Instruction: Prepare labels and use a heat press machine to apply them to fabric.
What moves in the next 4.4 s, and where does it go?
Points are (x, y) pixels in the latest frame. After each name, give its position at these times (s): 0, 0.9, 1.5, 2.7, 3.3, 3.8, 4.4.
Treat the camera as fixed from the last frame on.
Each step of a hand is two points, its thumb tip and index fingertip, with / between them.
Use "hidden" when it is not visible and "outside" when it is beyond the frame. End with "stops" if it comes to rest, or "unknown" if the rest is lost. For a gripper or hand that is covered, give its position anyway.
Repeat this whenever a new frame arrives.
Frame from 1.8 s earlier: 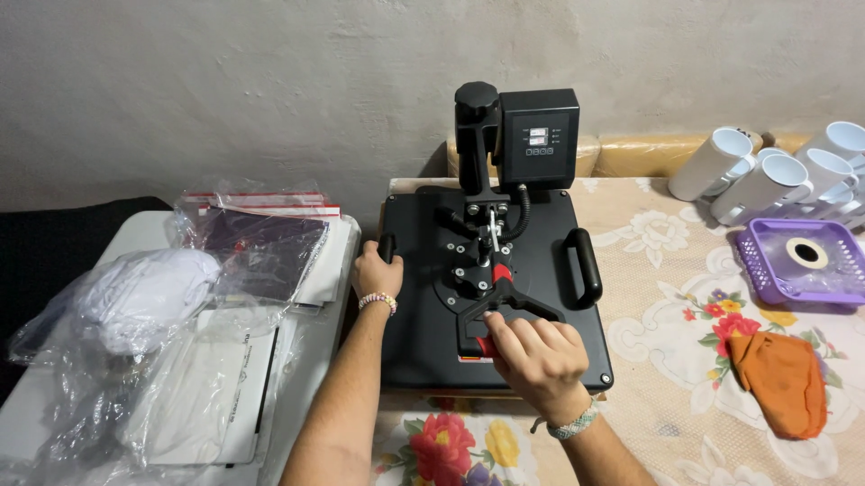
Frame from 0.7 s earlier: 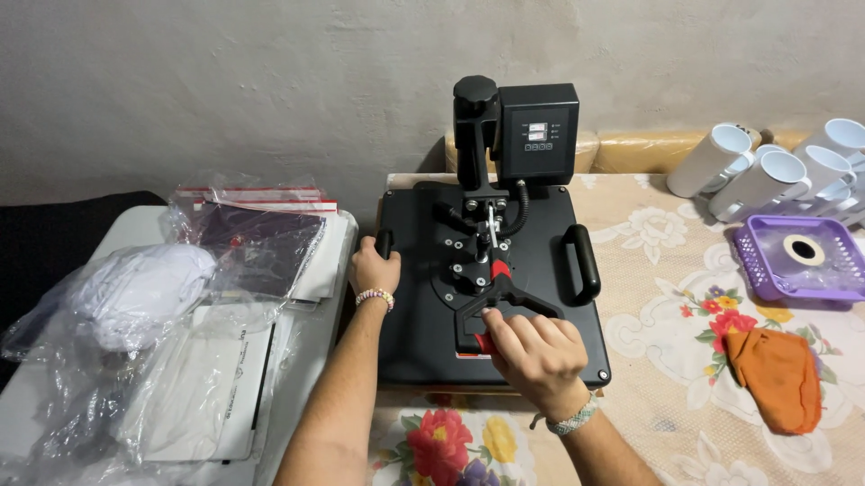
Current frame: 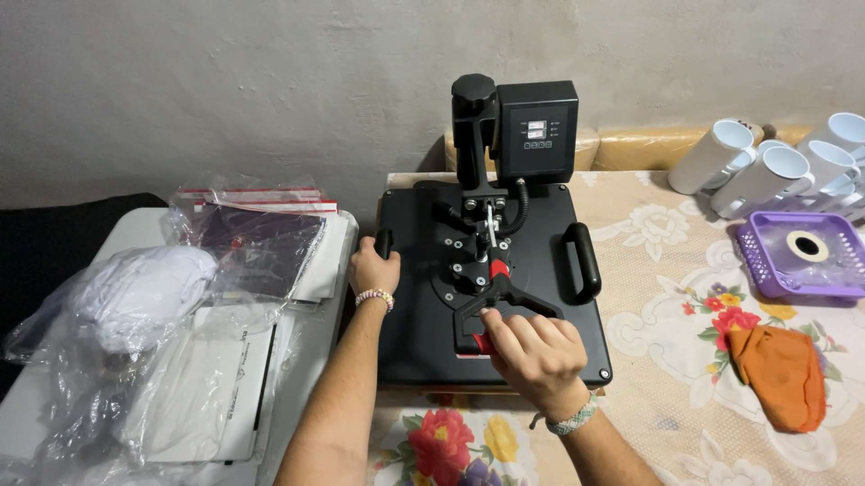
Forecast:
right hand: (490, 311)/(492, 318) (484, 317)/(489, 317) (488, 313)/(491, 318) (491, 311)/(491, 317) (487, 313)/(491, 315) (491, 318)/(485, 292) (484, 319)/(487, 293)

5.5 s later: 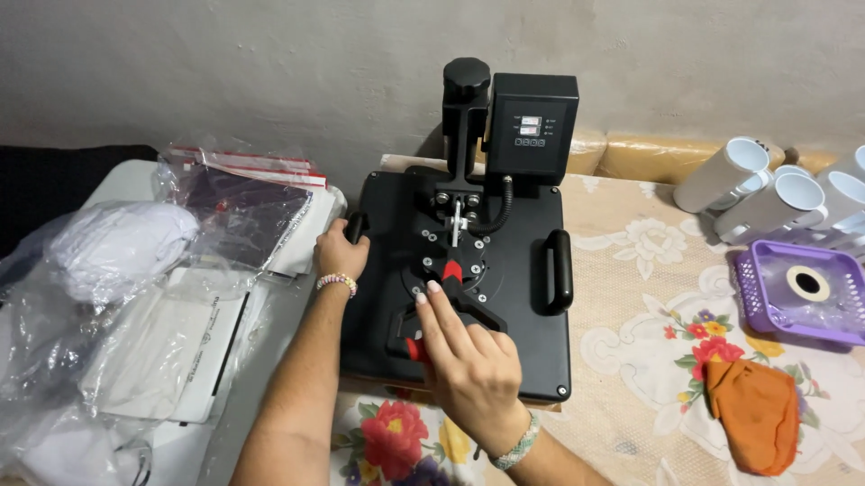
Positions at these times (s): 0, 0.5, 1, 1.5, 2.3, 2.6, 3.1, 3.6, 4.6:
press lever with red grip: (445, 350) (483, 350) (501, 337) (505, 338) (518, 298) (546, 164) (517, 46) (504, 53) (466, 24)
left hand: (362, 239)/(348, 224) (362, 237)/(354, 205) (364, 234)/(359, 203) (362, 242)/(353, 202) (353, 249)/(349, 208) (354, 248)/(346, 208) (354, 245)/(345, 204) (362, 243)/(349, 203) (376, 246)/(360, 240)
right hand: (423, 331)/(423, 297) (429, 324)/(426, 288) (425, 326)/(422, 293) (446, 333)/(430, 293) (438, 297)/(435, 269) (466, 191)/(475, 187) (449, 73)/(433, 66) (454, 75)/(442, 67) (641, 419)/(657, 408)

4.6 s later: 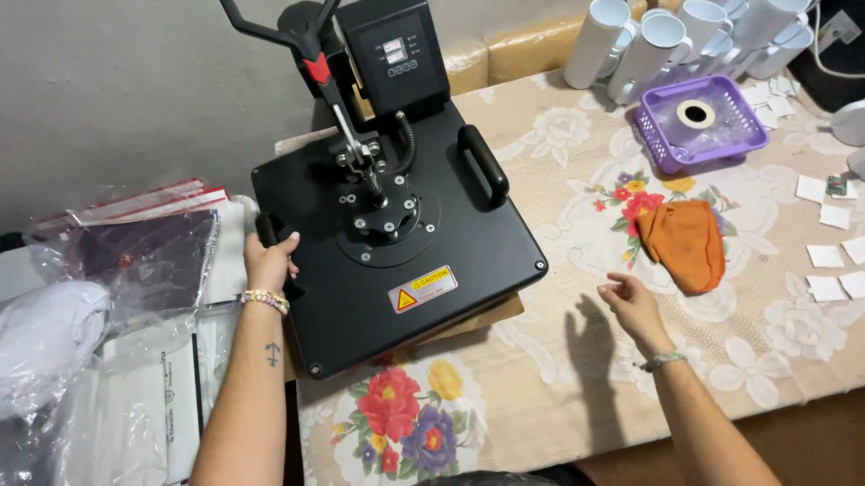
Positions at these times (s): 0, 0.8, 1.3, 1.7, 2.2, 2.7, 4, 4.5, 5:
black heat press swing plate: (392, 236) (468, 157) (468, 106) (475, 109) stops
brown protective sheet: (466, 324) (466, 324) (466, 324) (466, 324) (466, 324) (366, 257) (431, 412) (442, 441) (397, 406)
left hand: (296, 233)/(278, 234) (435, 197)/(426, 208) (480, 142)/(465, 165) (428, 276)/(432, 269) (279, 389)/(290, 352) (275, 367)/(280, 356) outside (319, 451)/(320, 442) (345, 296)/(347, 296)
right hand: (597, 288)/(608, 273) (609, 291)/(604, 284) (592, 310)/(586, 303) (554, 296)/(547, 277) (523, 300)/(520, 290) (519, 281)/(519, 272) (677, 392)/(655, 378) (558, 362)/(558, 363) (491, 350)/(491, 332)

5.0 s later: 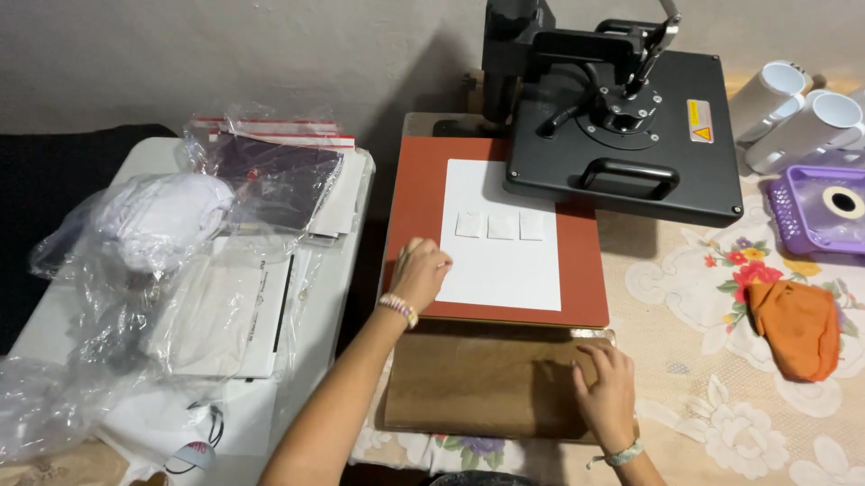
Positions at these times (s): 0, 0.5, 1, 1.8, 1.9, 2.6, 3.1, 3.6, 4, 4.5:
brown protective sheet: (489, 382) (499, 350) stops
small white square label: (501, 225) (501, 225) (501, 225) (501, 225) (501, 225) (501, 232) (502, 230) (494, 247) (495, 238) (499, 237)
small white square label: (531, 225) (531, 225) (531, 225) (531, 225) (531, 225) (531, 225) (531, 225) (531, 225) (531, 231) (528, 273)
left hand: (451, 269)/(451, 269) (475, 236)/(472, 216) (473, 237)/(471, 217) (460, 219)/(467, 225) (455, 233)/(469, 236) (496, 243)/(492, 224) (495, 231)/(495, 223) (490, 262)/(489, 258) (487, 252)/(490, 240) (491, 251)/(507, 237)
right hand: (576, 367)/(579, 349) (541, 338)/(540, 330) (541, 327)/(538, 320) (543, 321)/(541, 317) (542, 322)/(540, 318) (496, 271)/(502, 241) (492, 269)/(502, 242) (528, 265)/(527, 260) (527, 254)/(527, 227) (511, 306)/(523, 274)

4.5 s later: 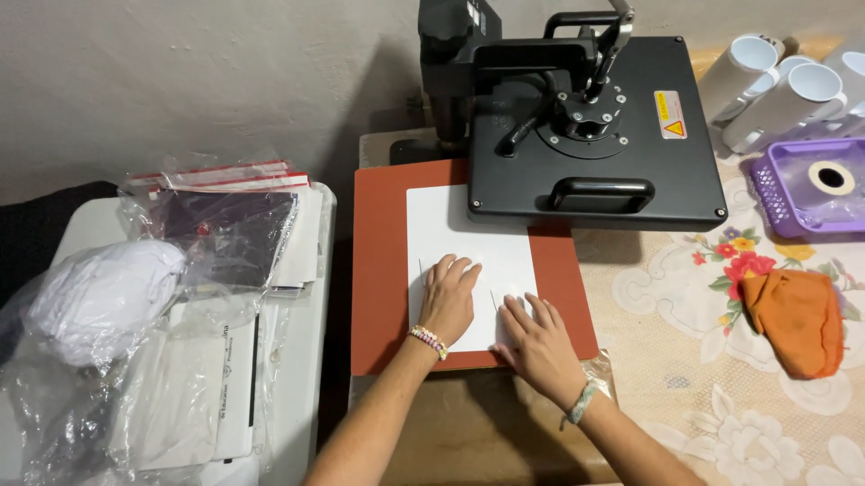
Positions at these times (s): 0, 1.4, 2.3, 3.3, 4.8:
brown protective sheet: (480, 427) (480, 427) (485, 431) (492, 360) (474, 308)
small white square label: (507, 304) (503, 264) (505, 259) (505, 259) hidden
left hand: (463, 287)/(479, 269) (472, 317)/(446, 281) (384, 424)/(371, 419) (358, 330)/(341, 348) (356, 224)/(346, 223)
right hand: (492, 345)/(500, 308) (497, 293)/(496, 268) (615, 405)/(628, 383) (641, 338)/(643, 323) (627, 376)/(635, 340)

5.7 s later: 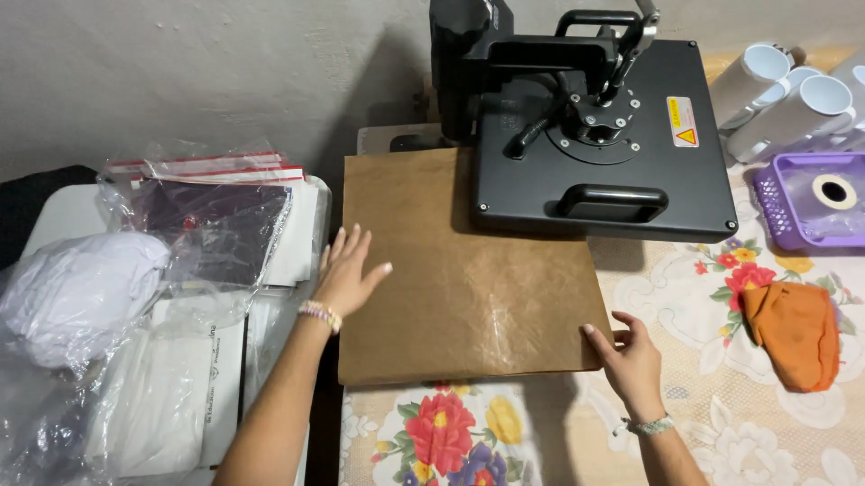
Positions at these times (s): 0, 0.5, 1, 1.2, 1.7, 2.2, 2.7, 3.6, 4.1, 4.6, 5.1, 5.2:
black heat press swing plate: (601, 140) (601, 140) (610, 142) (607, 143) (586, 191) (499, 265) (465, 266) (471, 259) (470, 261) (470, 309) stops
press lever with red grip: hidden hidden hidden hidden hidden hidden hidden (496, 38) (516, 356) (509, 385) (511, 393) (510, 393)
brown protective sheet: (462, 270) (463, 268) (444, 273) (441, 277) (440, 287) (452, 361) (457, 374) (485, 447) hidden hidden hidden hidden
left hand: (389, 262)/(367, 228) (383, 358)/(370, 294) (630, 234)/(621, 180) (645, 226)/(626, 202) (596, 260)/(567, 251) (405, 277)/(396, 273) (356, 259)/(351, 254) (357, 259)/(353, 258) (365, 253)/(377, 226) (525, 412)/(518, 369) (505, 404)/(519, 370) (505, 403)/(517, 371)
right hand: (589, 329)/(613, 317) (603, 360)/(606, 367) (595, 376)/(594, 384) (593, 380)/(593, 389) (600, 383)/(594, 377) (605, 375)/(598, 368) (657, 327)/(654, 321) (452, 52)/(483, 19) (484, 375)/(496, 337) (576, 203)/(565, 187) (536, 157)/(545, 115) (536, 157)/(545, 118)

